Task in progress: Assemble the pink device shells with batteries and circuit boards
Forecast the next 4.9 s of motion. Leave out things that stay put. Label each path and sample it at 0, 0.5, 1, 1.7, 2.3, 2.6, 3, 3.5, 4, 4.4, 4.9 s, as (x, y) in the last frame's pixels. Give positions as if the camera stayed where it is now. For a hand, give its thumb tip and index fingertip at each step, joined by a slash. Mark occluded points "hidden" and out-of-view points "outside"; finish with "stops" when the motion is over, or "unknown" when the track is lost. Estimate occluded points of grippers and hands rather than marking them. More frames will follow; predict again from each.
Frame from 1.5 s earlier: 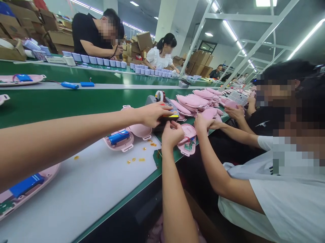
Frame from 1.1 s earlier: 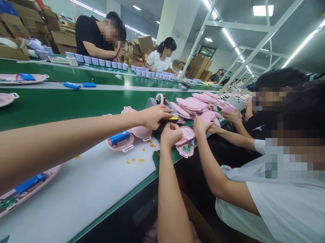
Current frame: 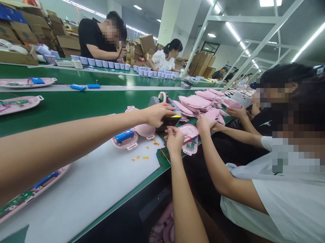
left hand: (161, 122)/(177, 117) (160, 122)/(176, 116) (161, 122)/(178, 116) (162, 121)/(178, 115) (161, 124)/(177, 116) (166, 127)/(176, 115) (166, 126)/(177, 116) (161, 122)/(177, 115) stops
right hand: (170, 128)/(166, 128) (187, 117)/(187, 119) (199, 122)/(200, 121) (173, 122)/(171, 122) (171, 124)/(170, 122) (169, 124)/(169, 123) unknown

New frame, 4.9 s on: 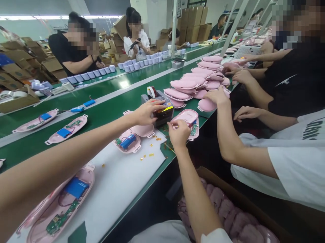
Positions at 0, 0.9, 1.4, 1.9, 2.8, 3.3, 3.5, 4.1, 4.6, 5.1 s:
pink shell with battery and circuit board: (67, 130) (82, 122) hidden hidden (85, 152) stops
left hand: (155, 118)/(167, 108) (94, 127)/(84, 122) unknown
right hand: (171, 123)/(169, 124) (174, 116)/(168, 105) (176, 118)/(172, 113) (165, 115)/(168, 115) (171, 127)/(164, 114) (167, 129)/(166, 113) (167, 130)/(166, 113) (166, 124)/(165, 114) (166, 119)/(165, 114) (177, 116)/(170, 103)

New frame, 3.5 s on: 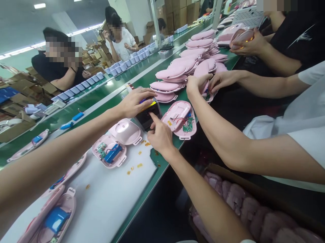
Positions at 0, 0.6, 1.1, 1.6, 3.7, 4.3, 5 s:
pink oval lid: (40, 216) (40, 216) (40, 216) (40, 216) (40, 216) (40, 216) (28, 236)
left hand: (154, 101)/(159, 98) (155, 101)/(159, 98) (154, 101)/(158, 97) (153, 100)/(158, 97) outside outside/(2, 191) (53, 180)/(49, 180)
right hand: (153, 132)/(150, 112) (150, 126)/(148, 114) (148, 119)/(148, 114) (162, 113)/(151, 99) unknown

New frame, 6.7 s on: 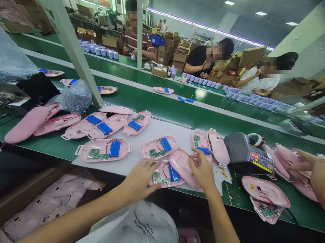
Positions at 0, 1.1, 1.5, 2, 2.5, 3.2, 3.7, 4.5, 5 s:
pink shell with battery and circuit board: (167, 175) (169, 177) (169, 177) (169, 177) (169, 177) (169, 177) (169, 177) (166, 166) (176, 139)
pink oval lid: (185, 167) (181, 164) (172, 156) (167, 155) (165, 153) (166, 155) (165, 159) (186, 179) (193, 150)
left hand: (160, 183)/(162, 170) (159, 158)/(162, 161) (158, 159)/(160, 160) (161, 159)/(158, 149) (160, 158)/(160, 147) (158, 158)/(158, 149) (162, 159)/(162, 156) (178, 179)/(185, 163) unknown
right hand: (191, 159)/(191, 151) (186, 165)/(200, 158) (175, 149)/(177, 134) (164, 154)/(167, 138) (162, 153)/(163, 155) (164, 150)/(172, 147) (168, 153)/(166, 152) unknown

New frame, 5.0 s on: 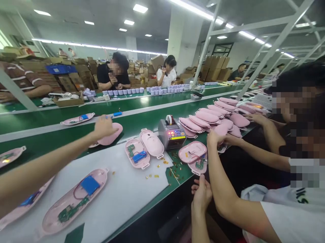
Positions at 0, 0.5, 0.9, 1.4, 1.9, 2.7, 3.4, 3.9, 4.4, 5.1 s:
pink shell with battery and circuit board: (107, 169) (113, 137) stops
pink oval lid: (117, 174) (106, 142) stops
pink shell with battery and circuit board: (199, 165) (198, 184) (129, 203) (109, 225) (111, 226) (134, 205) (124, 216) (122, 210) stops
pink oval lid: (192, 152) (195, 165) (129, 193) (128, 188) (133, 179) (141, 185) (141, 192) (122, 183) (111, 184) (116, 181)
right hand: (198, 154)/(199, 153) (196, 191)/(197, 195) (140, 201)/(143, 200) (131, 184)/(131, 170) (133, 179)/(136, 175) (139, 182)/(141, 180) (145, 185)/(144, 183) (123, 177)/(127, 173) (107, 181)/(111, 180) (178, 146)/(181, 148)

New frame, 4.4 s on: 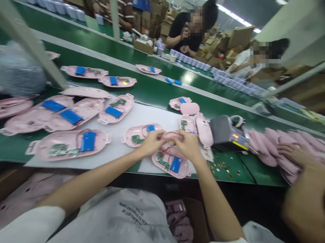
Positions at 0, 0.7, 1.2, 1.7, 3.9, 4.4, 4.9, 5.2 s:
pink shell with battery and circuit board: (142, 135) (142, 135) (142, 135) (142, 135) (148, 137) (172, 133) (172, 133) hidden
pink oval lid: (172, 140) (177, 142) (168, 142) (169, 138) (177, 101) stops
pink shell with battery and lit circuit board: (117, 82) (117, 82) (117, 82) (117, 82) (117, 82) (147, 89) (144, 73) (133, 154)
left hand: (172, 139)/(168, 137) (173, 137)/(168, 135) (168, 139)/(170, 137) (164, 139)/(165, 140) (158, 129)/(154, 126) (167, 90)/(162, 90) (136, 75)/(137, 53) (126, 151)/(124, 134)
right hand: (170, 136)/(171, 137) (236, 148)/(234, 152) (170, 137)/(170, 140) (167, 136)/(175, 135) unknown

